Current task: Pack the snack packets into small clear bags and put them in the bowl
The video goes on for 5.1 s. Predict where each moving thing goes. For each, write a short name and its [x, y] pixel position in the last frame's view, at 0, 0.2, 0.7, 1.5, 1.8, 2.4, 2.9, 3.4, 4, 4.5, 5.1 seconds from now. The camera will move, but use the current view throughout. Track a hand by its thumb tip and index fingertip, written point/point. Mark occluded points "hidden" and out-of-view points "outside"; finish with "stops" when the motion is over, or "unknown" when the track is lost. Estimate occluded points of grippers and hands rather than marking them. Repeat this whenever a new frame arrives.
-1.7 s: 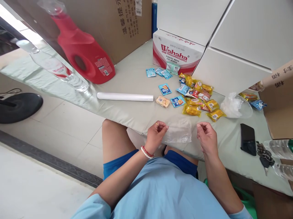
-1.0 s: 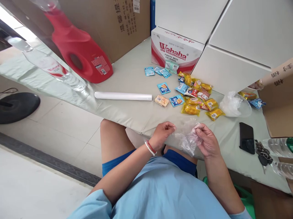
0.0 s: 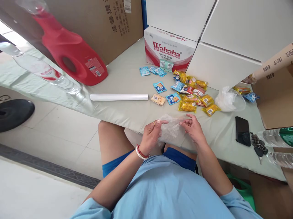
clear plastic wrap sheet: [172, 130] [166, 126] [164, 123] [178, 128] [178, 130] [180, 127] [175, 128] [181, 133] [181, 132] [176, 128] [168, 129]
left hand: [159, 120]/[166, 124] [145, 116]/[153, 116] [144, 115]/[150, 114] [171, 133]/[168, 121] [163, 122]/[165, 122] [160, 123]/[161, 114] [160, 123]/[160, 119] [156, 118]/[158, 119] [166, 126]/[167, 117] [160, 115]/[161, 105] [164, 123]/[166, 114]
right hand: [180, 122]/[185, 116] [183, 119]/[185, 116] [178, 121]/[181, 116] [191, 121]/[193, 120] [196, 119]/[198, 119] [198, 130]/[199, 121] [187, 123]/[187, 124] [201, 128]/[201, 132] [204, 125]/[200, 125] [194, 114]/[196, 109] [162, 102]/[164, 94]

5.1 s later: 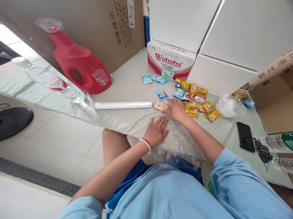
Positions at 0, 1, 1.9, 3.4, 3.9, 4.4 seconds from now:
clear plastic wrap sheet: [178, 141] [178, 141] [178, 141] [178, 141] [178, 141] [169, 136]
pale orange snack packet: [160, 106] [177, 125] [175, 127] [175, 127] hidden hidden
dark blue snack packet: [178, 86] [178, 86] [177, 86] [183, 121] [174, 122] [174, 126]
left hand: [168, 130]/[169, 120] [160, 125]/[163, 117] [158, 127]/[159, 118] [158, 127]/[159, 118] [158, 127]/[160, 118] [146, 136]/[158, 126]
right hand: [165, 109]/[166, 101] [177, 129]/[175, 120] [180, 90]/[181, 91] [180, 126]/[179, 117] [174, 128]/[172, 117] [190, 145]/[182, 137]

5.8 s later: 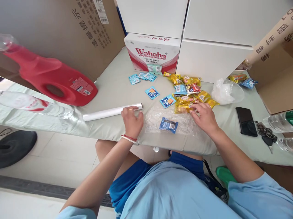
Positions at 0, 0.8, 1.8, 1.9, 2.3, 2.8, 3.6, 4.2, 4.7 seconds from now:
dark blue snack packet: [168, 125] [170, 125] [164, 129] [165, 129] [171, 128] [171, 126] [171, 125] [164, 124] [169, 126]
yellow snack packet: [184, 108] [189, 110] [189, 117] stops
left hand: [141, 112]/[140, 110] [163, 124]/[168, 122] [160, 124]/[161, 127] [165, 126]/[167, 127] [168, 131]/[171, 123] [169, 128]/[170, 123] [169, 128]/[170, 124] [162, 124]/[165, 120] [167, 123]/[163, 119]
right hand: [190, 111]/[188, 108] [168, 115]/[165, 116] [163, 134]/[158, 136] [164, 134]/[158, 137] [180, 122]/[178, 120] [178, 128]/[177, 121] [184, 129]/[184, 130] [167, 121]/[165, 121] [170, 123]/[170, 123]

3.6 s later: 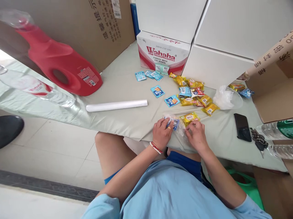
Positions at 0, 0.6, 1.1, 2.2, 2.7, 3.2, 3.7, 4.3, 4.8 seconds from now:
clear plastic wrap sheet: [177, 125] [170, 120] [172, 120] hidden hidden hidden [251, 94] stops
dark blue snack packet: [174, 124] [169, 122] [173, 124] hidden hidden hidden [247, 95] stops
clear plastic wrap sheet: hidden hidden hidden hidden hidden hidden [240, 96] [179, 127] [175, 131]
left hand: [172, 126]/[174, 122] [167, 122]/[170, 118] [171, 121]/[168, 117] [162, 126]/[164, 124] [164, 126]/[166, 123] [162, 127]/[166, 124] [163, 127]/[165, 126] [168, 127]/[166, 130] [164, 129]/[164, 135]
right hand: [186, 129]/[186, 130] [172, 119]/[169, 119] [175, 122]/[174, 121] unknown

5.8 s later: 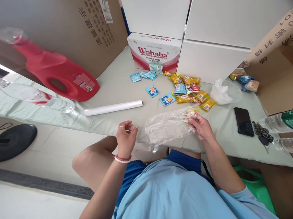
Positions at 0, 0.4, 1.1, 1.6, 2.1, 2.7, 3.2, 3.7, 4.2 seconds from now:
clear plastic wrap sheet: [168, 127] [169, 124] [170, 124] [172, 125] [172, 125] [169, 125] [168, 129] [160, 125] [164, 126]
left hand: [140, 126]/[135, 123] [167, 139]/[168, 136] [168, 138]/[169, 136] [169, 138]/[169, 138] [168, 136]/[169, 137] [161, 129]/[161, 130] [154, 120]/[154, 124] [136, 115]/[134, 118] [156, 119]/[156, 116]
right hand: [188, 118]/[191, 120] [189, 115]/[190, 114] [175, 134]/[176, 135] [175, 138]/[178, 142] [175, 136]/[176, 140] [173, 135]/[177, 137] [177, 130]/[180, 132] [183, 122]/[187, 125] [171, 114]/[170, 112]

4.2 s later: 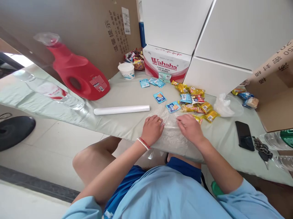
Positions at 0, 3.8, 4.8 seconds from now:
clear plastic wrap sheet: [169, 132] [162, 127] [162, 127]
small white tub with blue print: [127, 71] [251, 98] [257, 87]
left hand: [162, 124]/[162, 122] [144, 124]/[148, 118] [145, 124]/[147, 118]
right hand: [178, 121]/[176, 119] [249, 109]/[257, 111] [255, 99]/[253, 94]

